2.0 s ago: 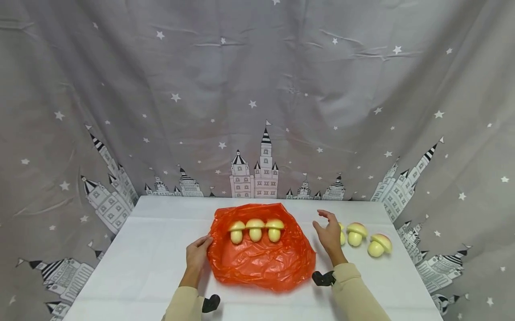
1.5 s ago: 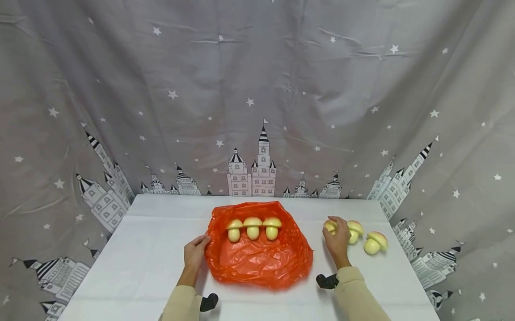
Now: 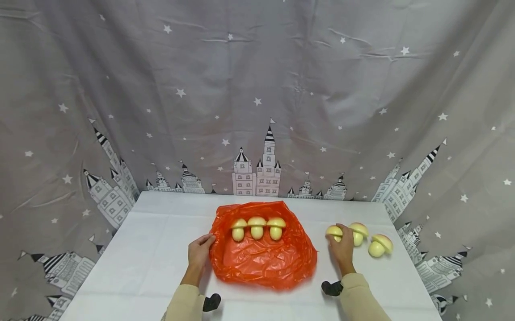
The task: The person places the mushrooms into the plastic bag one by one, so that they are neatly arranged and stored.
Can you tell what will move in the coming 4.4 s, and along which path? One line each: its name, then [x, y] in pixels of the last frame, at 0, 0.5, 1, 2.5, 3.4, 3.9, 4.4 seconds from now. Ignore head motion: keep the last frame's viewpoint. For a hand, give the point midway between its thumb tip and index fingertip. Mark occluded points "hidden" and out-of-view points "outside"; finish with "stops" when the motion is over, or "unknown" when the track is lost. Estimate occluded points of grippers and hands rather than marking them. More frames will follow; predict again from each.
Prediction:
yellow toy mushroom: [334, 234] [334, 236] [328, 233] [294, 230] [266, 233] [260, 235] [254, 239]
right hand: [323, 230] [325, 232] [319, 228] [287, 223] [257, 225] [251, 227] [243, 232]

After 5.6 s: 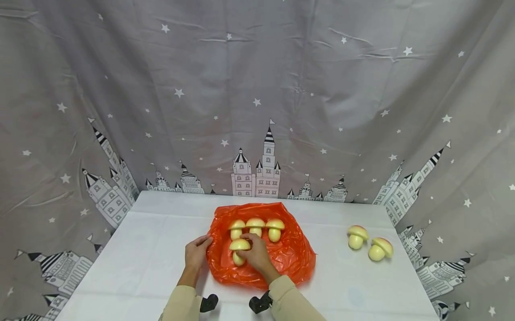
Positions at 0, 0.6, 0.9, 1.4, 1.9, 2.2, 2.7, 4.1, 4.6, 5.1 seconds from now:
yellow toy mushroom: [357, 236] [357, 236] [357, 236] [357, 236] [357, 236] [357, 236] [357, 236] [347, 234] [343, 236] [339, 236]
right hand: [229, 244] [234, 240] [248, 233] [285, 217] [317, 215] [328, 220] [340, 222] [339, 229] [335, 230] [332, 229]

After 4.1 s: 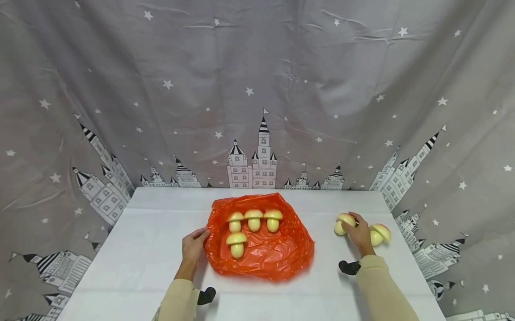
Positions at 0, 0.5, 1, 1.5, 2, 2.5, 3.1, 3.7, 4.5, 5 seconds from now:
yellow toy mushroom: [344, 223] [340, 225] [336, 225] [330, 222] [320, 221] [311, 219] [299, 218] [282, 220] [269, 225] [261, 230]
right hand: [336, 218] [333, 218] [329, 218] [323, 216] [314, 214] [304, 213] [291, 211] [276, 215] [261, 218] [254, 223]

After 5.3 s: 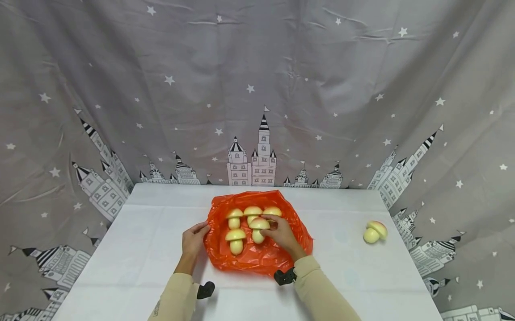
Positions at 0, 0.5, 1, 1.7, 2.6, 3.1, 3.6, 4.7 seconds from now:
right hand: [250, 223] [248, 227] [248, 230] [271, 211] [333, 202] [359, 211] [366, 218] [358, 226]

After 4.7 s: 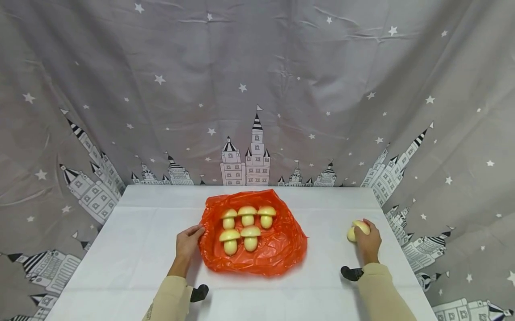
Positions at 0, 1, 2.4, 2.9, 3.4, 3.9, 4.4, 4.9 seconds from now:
yellow toy mushroom: [358, 230] [338, 231] [320, 225] [314, 225] [304, 225] [293, 226] [281, 230] [274, 232]
right hand: [351, 224] [330, 225] [313, 220] [304, 219] [296, 219] [285, 221] [272, 224] [266, 226]

